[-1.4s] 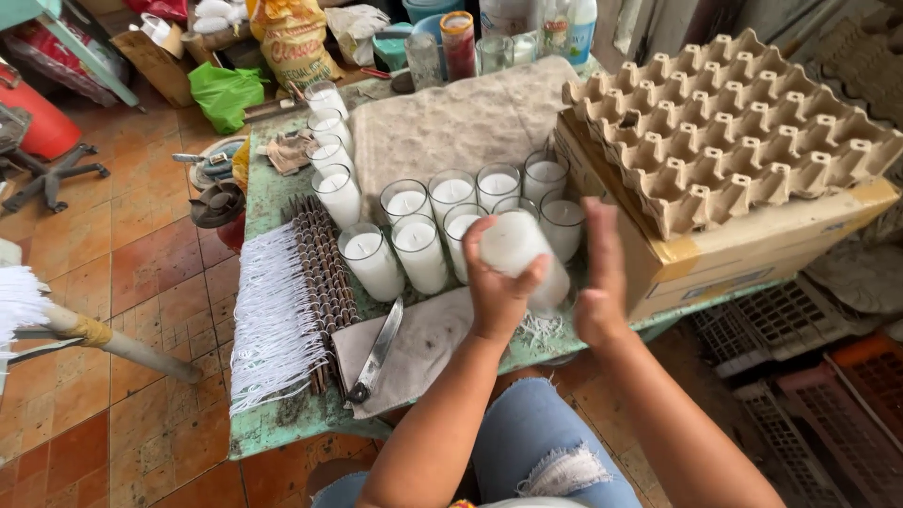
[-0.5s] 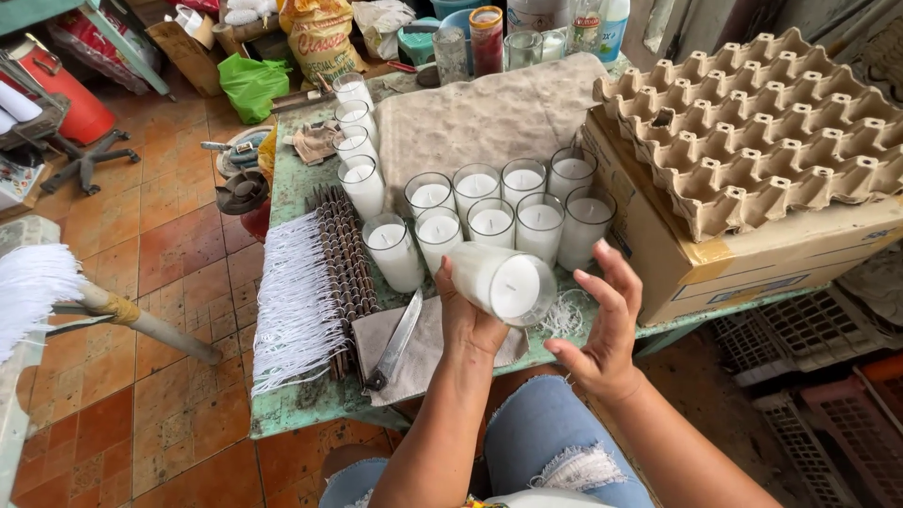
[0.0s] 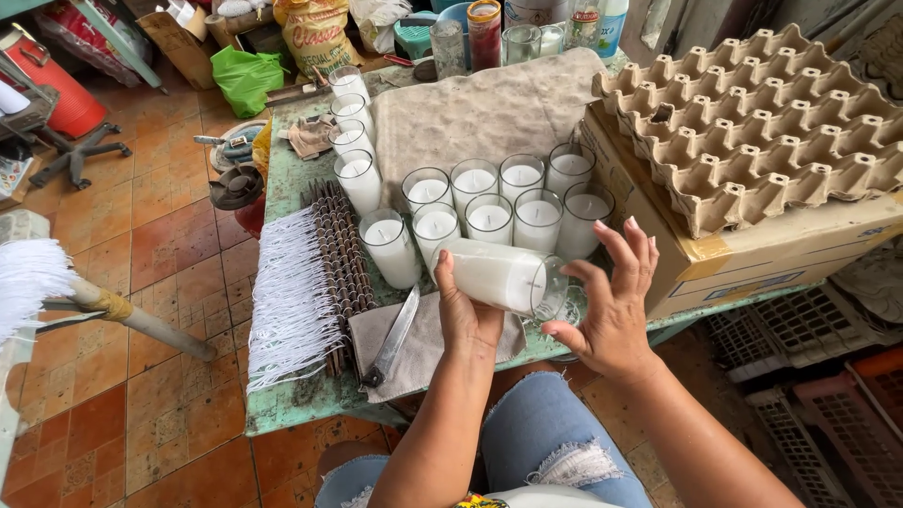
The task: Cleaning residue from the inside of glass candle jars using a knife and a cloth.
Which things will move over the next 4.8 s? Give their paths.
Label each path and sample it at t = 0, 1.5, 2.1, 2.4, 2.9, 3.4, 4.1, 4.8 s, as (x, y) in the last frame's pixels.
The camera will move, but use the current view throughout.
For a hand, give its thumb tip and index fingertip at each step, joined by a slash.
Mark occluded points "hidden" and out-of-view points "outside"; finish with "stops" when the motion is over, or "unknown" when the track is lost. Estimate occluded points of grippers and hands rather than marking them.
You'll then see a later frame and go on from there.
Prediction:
white candle in glass jar: (498, 277) (465, 289) (440, 303) (429, 293) (438, 311) (440, 303) (421, 296) (427, 342)
black-handled knife: (392, 339) (392, 339) (392, 339) (392, 322) (397, 317) (339, 323) (327, 343) (331, 382)
left hand: (447, 246)/(464, 248) (416, 259)/(458, 255) (417, 339)/(424, 336) (395, 346)/(390, 334) (400, 340)/(386, 339) (346, 340)/(339, 338) (329, 354)/(337, 348) (353, 371)/(360, 362)
right hand: (540, 334)/(562, 268) (576, 309)/(562, 322) (415, 335)/(446, 266) (404, 320)/(435, 259) (411, 340)/(443, 279) (413, 330)/(446, 271) (412, 330)/(413, 269) (428, 378)/(387, 342)

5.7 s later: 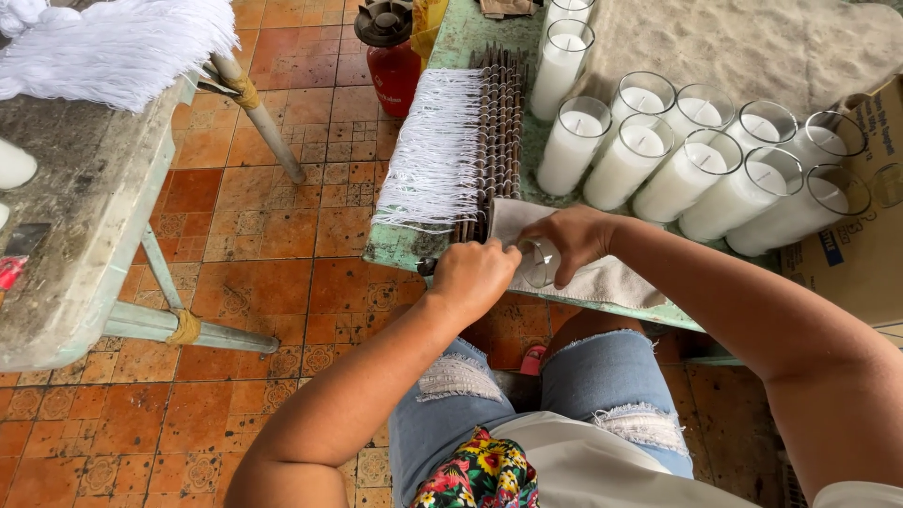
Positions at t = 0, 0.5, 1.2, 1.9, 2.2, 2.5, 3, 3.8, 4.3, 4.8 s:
white candle in glass jar: (557, 255) (558, 256) (560, 258) (574, 259) (574, 262) (575, 262) (581, 258) (592, 259) (583, 247) (583, 250)
black-handled knife: (481, 257) (483, 257) (488, 257) (486, 276) (493, 279) (493, 280) (495, 283) (459, 314) (507, 293) (525, 289)
left hand: (502, 260)/(506, 256) (501, 259)/(505, 257) (502, 258)/(501, 271) (505, 276)/(501, 287) (509, 277)/(508, 289) (510, 275)/(507, 288) (505, 282)/(510, 292) (446, 325)/(463, 319) (494, 297)/(514, 289) (518, 294)/(528, 295)
right hand: (558, 292)/(517, 242) (560, 294)/(518, 244) (560, 294)/(522, 245) (572, 307)/(525, 270) (571, 306)/(523, 272) (572, 309)/(526, 271) (566, 316)/(528, 269) (576, 301)/(533, 258) (581, 303)/(536, 253) (589, 299)/(539, 254)

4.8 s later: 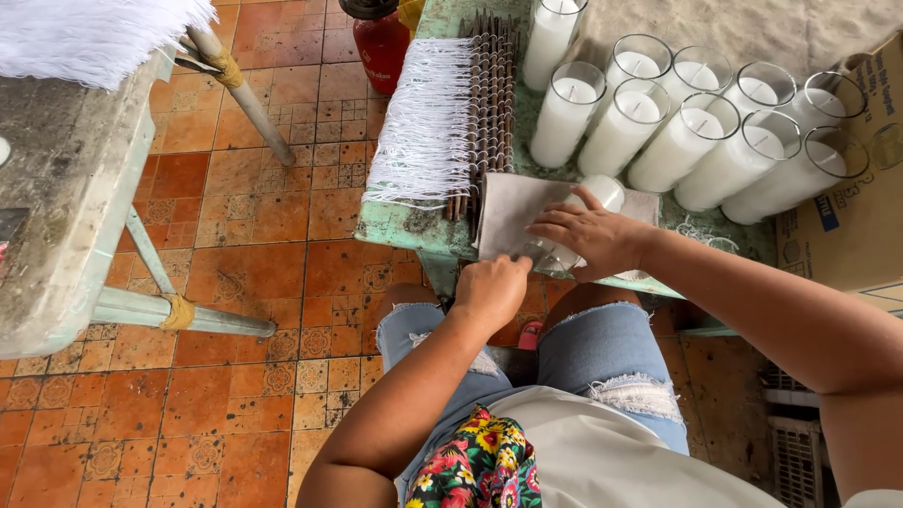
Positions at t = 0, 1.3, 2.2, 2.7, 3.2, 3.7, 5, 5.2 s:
white candle in glass jar: (576, 226) (577, 229) (580, 228) (585, 230) (588, 232) stops
black-handled knife: (518, 267) (525, 283) (518, 259) (526, 267) (528, 278) (449, 287) (532, 279) (531, 277)
left hand: (510, 272)/(521, 273) (523, 282)/(531, 272) (511, 268)/(522, 264) (524, 268)/(534, 273) (528, 275)/(535, 270) (469, 280)/(469, 281) (521, 282)/(535, 276) (520, 277)/(536, 271)
right hand: (582, 275)/(531, 231) (581, 278)/(533, 234) (579, 275)/(534, 228) (577, 278)/(541, 227) (568, 282)/(547, 230) (560, 284)/(547, 232) (578, 279)/(552, 233) (574, 280)/(553, 232)

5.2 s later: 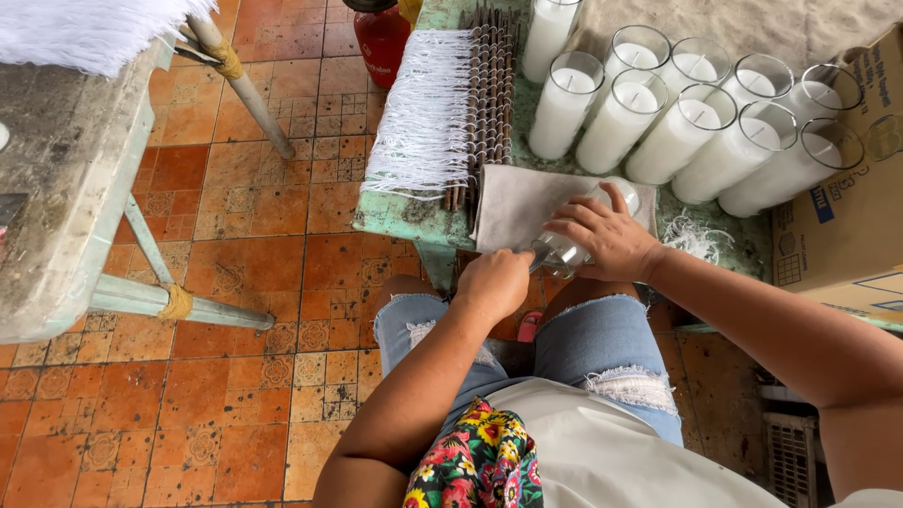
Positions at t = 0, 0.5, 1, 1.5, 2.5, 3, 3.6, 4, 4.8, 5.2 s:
black-handled knife: (525, 270) (524, 266) (526, 274) (525, 294) (504, 251) (510, 252) (513, 252) (519, 265) (453, 266) (506, 265)
left hand: (514, 269)/(529, 263) (511, 267)/(527, 261) (515, 269)/(532, 265) (525, 291)/(539, 280) (499, 264)/(516, 245) (519, 250)/(519, 249) (514, 260)/(519, 258) (520, 265)/(528, 272) (469, 266)/(481, 250) (500, 266)/(521, 257)
right hand: (568, 273)/(547, 225) (573, 274)/(545, 225) (561, 275)/(549, 228) (570, 274)/(554, 232) (585, 255)/(538, 220) (585, 256)/(538, 218) (588, 257)/(542, 220) (584, 262)/(546, 223) (579, 271)/(548, 225) (577, 271)/(547, 222)

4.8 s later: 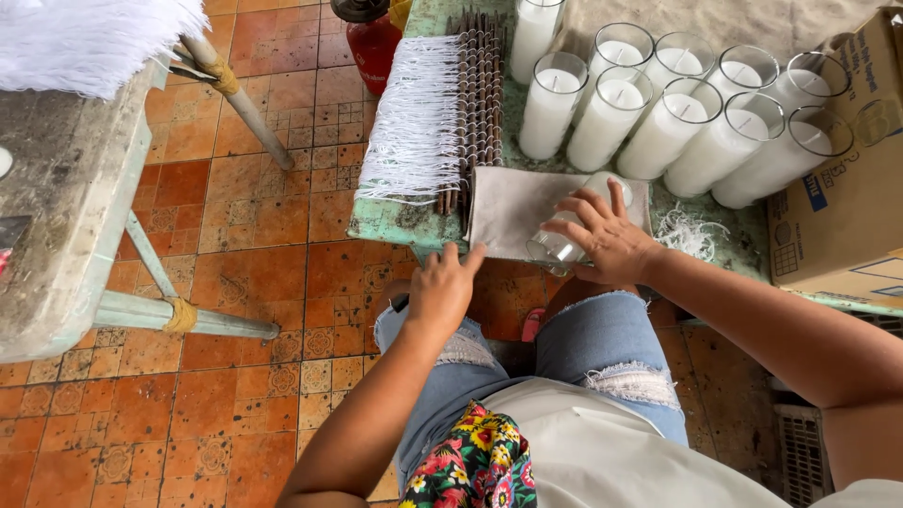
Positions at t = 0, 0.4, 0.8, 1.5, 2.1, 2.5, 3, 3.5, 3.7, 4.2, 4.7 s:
white candle in glass jar: (580, 223) (576, 220) (578, 220) (587, 226) (587, 229) (587, 230) (588, 229) (591, 230) (594, 233) (605, 239) (603, 241)
black-handled knife: (449, 268) (501, 265) (505, 262) (487, 274) (517, 275) (524, 278) (522, 278) (513, 279) (511, 274) (522, 284) (521, 284)
left hand: (464, 268)/(476, 252) (495, 267)/(517, 257) (508, 257)/(523, 259) (489, 268)/(506, 261) (512, 271)/(529, 270) (526, 272)/(530, 288) (536, 274)/(541, 286) (525, 273)/(525, 293) (523, 267)/(524, 288) (538, 276)/(533, 296) (531, 275)/(529, 296)
right hand: (576, 269)/(542, 224) (573, 269)/(541, 221) (573, 269)/(542, 221) (567, 273)/(552, 228) (570, 276)/(554, 229) (566, 277)/(553, 231) (570, 278)/(559, 235) (570, 276)/(561, 235) (588, 273)/(557, 226) (576, 281)/(568, 235) (575, 276)/(568, 234)

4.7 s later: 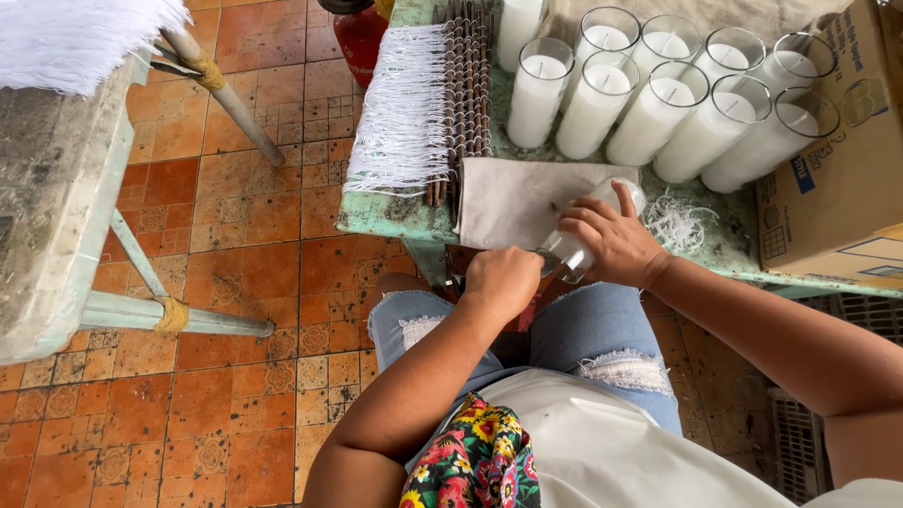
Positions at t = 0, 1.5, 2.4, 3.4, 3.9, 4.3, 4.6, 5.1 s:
white candle in glass jar: (593, 230) (587, 224) (594, 181) (552, 188) (550, 190) (555, 190) (559, 191) (586, 186)
black-handled knife: (511, 275) (506, 274) (425, 254) (488, 159) (511, 183) (508, 202) (504, 199) (483, 280)
left hand: (521, 266)/(520, 288) (513, 267)/(522, 265) (424, 248)/(433, 216) (538, 139)/(534, 151) (555, 163)/(541, 173) (548, 174)/(545, 179) (548, 168)/(551, 177) (513, 276)/(506, 261)
right hand: (565, 266)/(557, 224) (561, 264)/(554, 212) (579, 203)/(616, 150) (521, 216)/(574, 158) (520, 218)/(571, 158) (527, 218)/(578, 158) (531, 220)/(579, 157) (558, 216)/(595, 149)

